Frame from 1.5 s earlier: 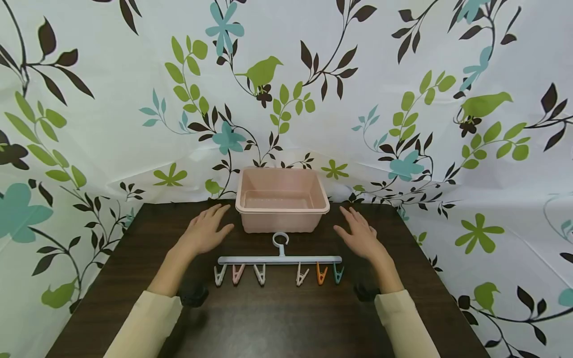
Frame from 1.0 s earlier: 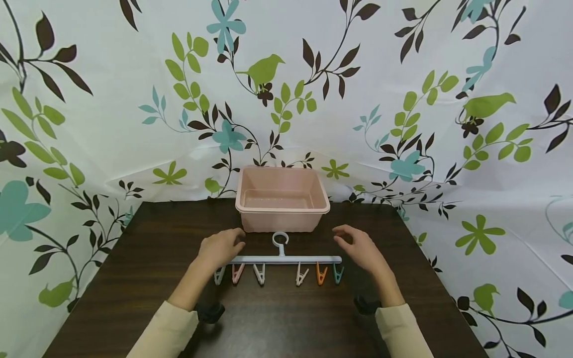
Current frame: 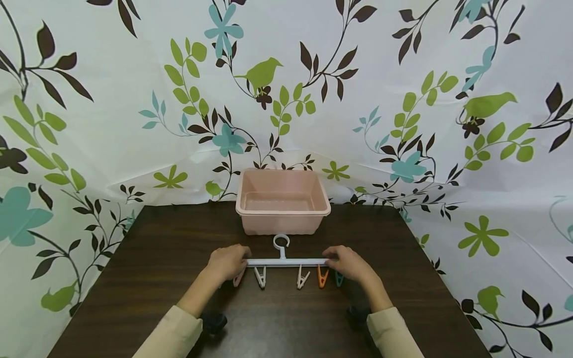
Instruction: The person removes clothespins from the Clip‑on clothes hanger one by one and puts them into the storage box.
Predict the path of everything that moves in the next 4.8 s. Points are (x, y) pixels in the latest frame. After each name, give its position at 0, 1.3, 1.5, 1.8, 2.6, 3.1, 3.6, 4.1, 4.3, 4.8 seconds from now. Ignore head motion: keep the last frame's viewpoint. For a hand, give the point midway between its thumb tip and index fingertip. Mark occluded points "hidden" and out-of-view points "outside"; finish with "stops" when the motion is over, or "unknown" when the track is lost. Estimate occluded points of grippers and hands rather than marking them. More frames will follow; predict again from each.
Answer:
white clip-on clothes hanger: (282, 262) (282, 263) (282, 263) (284, 261) (285, 262) (285, 257) (282, 251) (279, 244) (279, 239) (278, 230)
teal clothespin: (339, 278) (339, 282) (340, 281) (340, 282) (342, 281) (342, 274) hidden hidden hidden (334, 235)
orange clothespin: (322, 277) (323, 279) (323, 278) (323, 279) (324, 280) (324, 272) (319, 260) (316, 252) (316, 248) (316, 238)
pale beige clothespin: (303, 278) (303, 280) (303, 280) (303, 279) (305, 280) (306, 274) (303, 264) (300, 255) (299, 248) (298, 239)
left hand: (242, 265) (245, 270) (245, 270) (246, 268) (246, 269) (246, 264) (244, 259) (244, 251) (245, 243) (245, 237)
right hand: (323, 264) (319, 268) (320, 267) (320, 266) (321, 266) (323, 261) (320, 255) (319, 246) (319, 240) (339, 211)

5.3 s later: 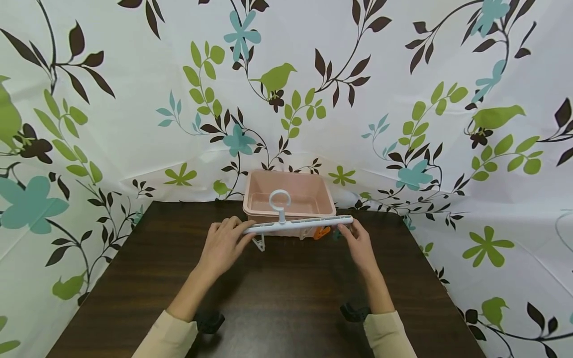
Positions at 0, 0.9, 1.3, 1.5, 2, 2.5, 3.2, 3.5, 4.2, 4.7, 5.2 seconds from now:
white clip-on clothes hanger: (284, 226) (283, 222) (281, 222) (280, 223) (279, 224) (278, 225) (276, 228) (275, 227) (271, 220) stops
teal clothespin: (338, 232) (354, 221) (357, 217) (355, 220) (355, 225) (355, 229) (357, 233) (355, 232) (353, 225) (344, 219) (334, 205)
pale beige clothespin: (305, 234) (309, 229) (307, 230) (306, 231) (305, 232) (303, 235) (303, 239) (300, 239) (294, 230) stops
left hand: (250, 231) (251, 230) (249, 232) (249, 232) (247, 231) (245, 231) (244, 234) (241, 233) (237, 228) stops
right hand: (339, 223) (348, 224) (352, 222) (353, 224) (359, 231) (360, 235) (360, 236) (358, 236) (358, 233) (342, 226) (337, 211)

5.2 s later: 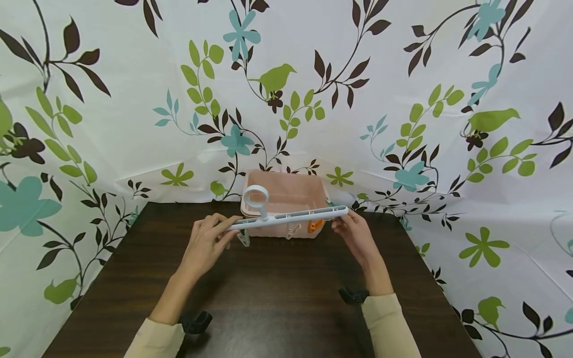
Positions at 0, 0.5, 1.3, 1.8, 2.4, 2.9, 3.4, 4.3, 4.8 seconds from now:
white clip-on clothes hanger: (269, 220) (268, 217) (267, 214) (266, 212) (265, 204) (267, 202) (264, 203) (264, 209) (265, 209)
teal clothespin: (332, 206) (312, 203) (305, 196) hidden hidden hidden hidden hidden hidden
orange clothespin: (314, 226) (313, 221) (311, 217) (310, 216) (311, 208) (313, 206) (311, 204) (319, 209) (320, 210)
pale beige clothespin: (292, 231) (291, 228) (289, 225) (289, 223) (289, 215) (291, 212) (289, 212) (289, 219) (290, 221)
left hand: (235, 228) (233, 227) (232, 225) (232, 224) (230, 216) (233, 213) (230, 214) (230, 221) (230, 221)
right hand: (336, 212) (317, 207) (306, 195) (304, 192) (310, 196) (315, 199) (307, 210) (317, 208) (323, 214)

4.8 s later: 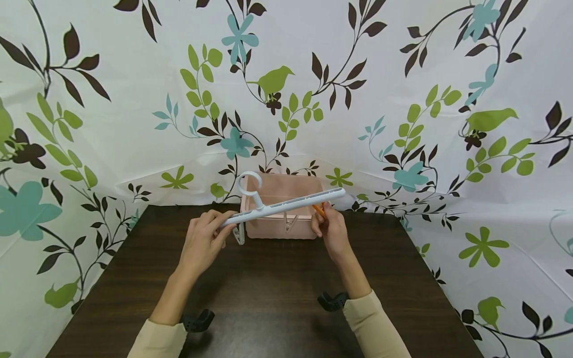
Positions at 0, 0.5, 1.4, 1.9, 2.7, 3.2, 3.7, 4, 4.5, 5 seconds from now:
orange clothespin: (319, 211) (319, 212) (320, 213) (319, 212) (315, 206) (312, 203) (304, 189) (301, 190) (291, 200) hidden
right hand: (322, 215) (323, 216) (322, 215) (322, 214) (314, 205) (310, 191) (303, 191) (300, 188) (298, 187) (297, 193)

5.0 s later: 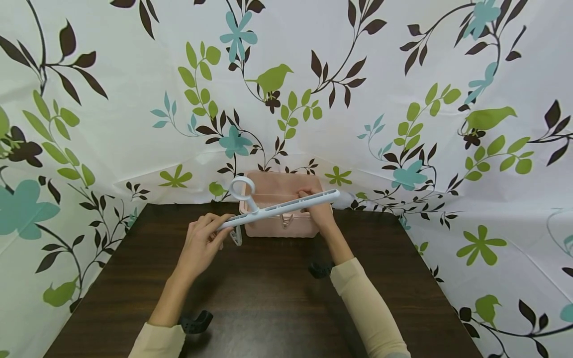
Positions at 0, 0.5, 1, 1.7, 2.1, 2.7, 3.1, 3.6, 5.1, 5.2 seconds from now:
pale beige clothespin: (286, 220) (285, 218) (284, 221) (290, 219) (293, 219) (302, 222) (302, 221) (302, 221) (302, 196) (301, 192)
right hand: (296, 192) (292, 202) (284, 216) (285, 217) (291, 215) (300, 220) (301, 220) (301, 220) (295, 190) (295, 189)

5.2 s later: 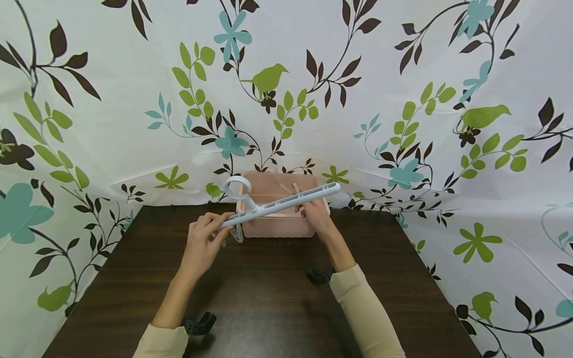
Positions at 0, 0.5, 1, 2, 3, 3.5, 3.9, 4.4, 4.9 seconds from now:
white clip-on clothes hanger: (258, 212) (259, 214) (259, 214) (259, 215) (264, 217) (268, 221) (274, 218) (286, 211) (289, 209)
left hand: (228, 224) (229, 225) (228, 225) (226, 225) (228, 223) (231, 222) (220, 210) (205, 198) (219, 203)
right hand: (292, 189) (284, 190) (289, 187) (329, 175) (303, 217) (304, 228) (311, 225) (323, 222) (325, 223)

